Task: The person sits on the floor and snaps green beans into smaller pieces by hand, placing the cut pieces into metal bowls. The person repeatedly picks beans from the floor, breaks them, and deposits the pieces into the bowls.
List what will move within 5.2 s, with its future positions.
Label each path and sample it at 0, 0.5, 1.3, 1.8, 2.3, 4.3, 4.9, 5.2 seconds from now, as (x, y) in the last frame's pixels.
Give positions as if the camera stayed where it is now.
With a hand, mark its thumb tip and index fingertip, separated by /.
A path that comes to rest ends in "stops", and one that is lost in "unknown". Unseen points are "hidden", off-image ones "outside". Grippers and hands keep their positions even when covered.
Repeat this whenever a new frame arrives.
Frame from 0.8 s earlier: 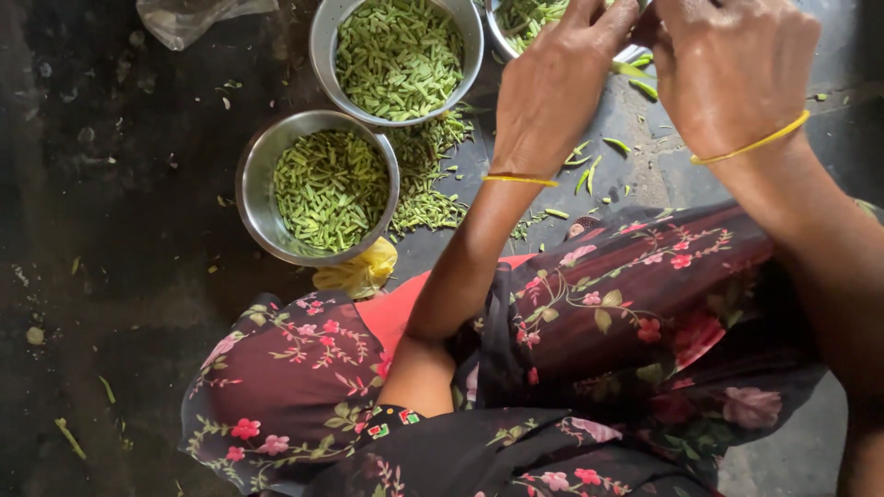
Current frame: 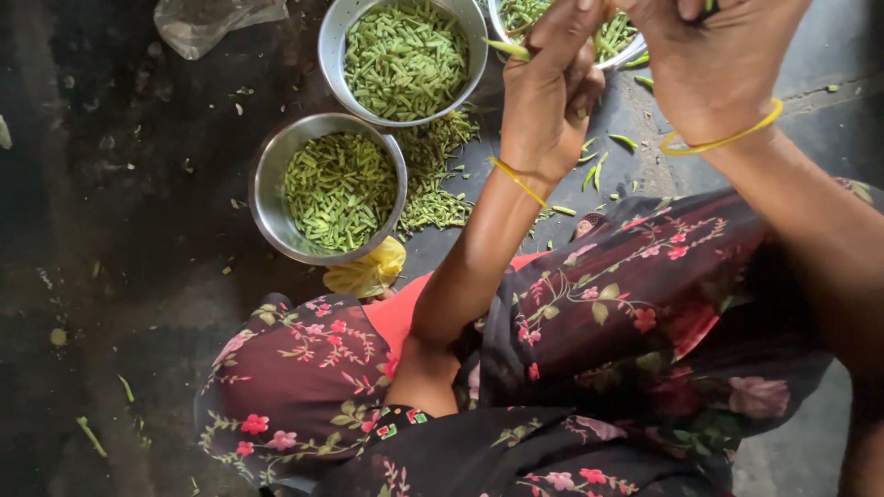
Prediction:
green bean pod: (508, 50) (507, 24) (538, 47) (532, 51) (512, 42) (563, 40) hidden hidden
small bunch of green bean pieces: (709, 6) hidden hidden (712, 3) (699, 6) hidden (709, 36) hidden
left hand: (582, 20)/outside (579, 21)/(573, 35) (617, 24)/(616, 2) (608, 10)/(617, 9) (581, 14)/(598, 8) (637, 33)/(632, 43) (601, 40)/(604, 25) (607, 37)/(598, 25)
right hand: outside/(656, 22) (633, 49)/(654, 48) (666, 9)/(687, 37) outside (638, 2)/(644, 22) unknown

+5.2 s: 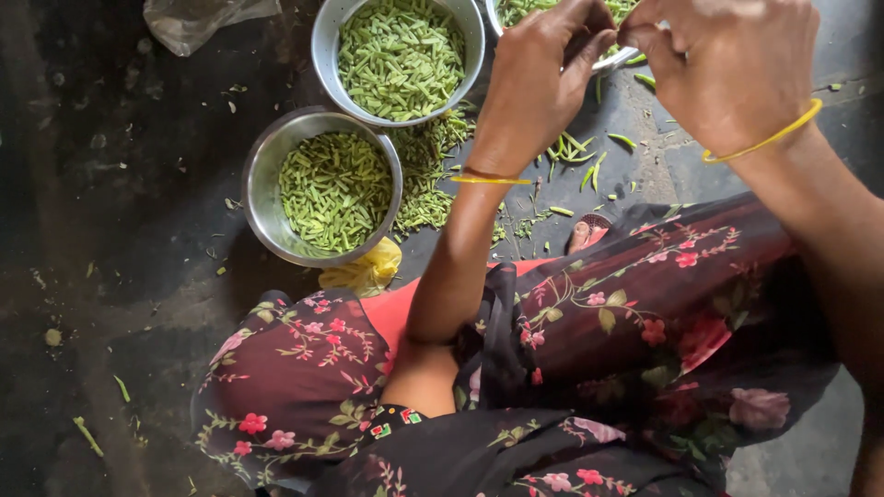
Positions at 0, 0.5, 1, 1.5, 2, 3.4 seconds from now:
short green bean: hidden hidden hidden (625, 15) outside hidden
left hand: (612, 29)/(602, 17) (586, 9)/outside (603, 20)/outside (611, 22)/(612, 6) (637, 4)/(649, 1) outside
right hand: (654, 37)/(649, 32) (601, 33)/(614, 37) (662, 23)/(647, 17) (655, 21)/(657, 23) outside (571, 88)/(588, 74)

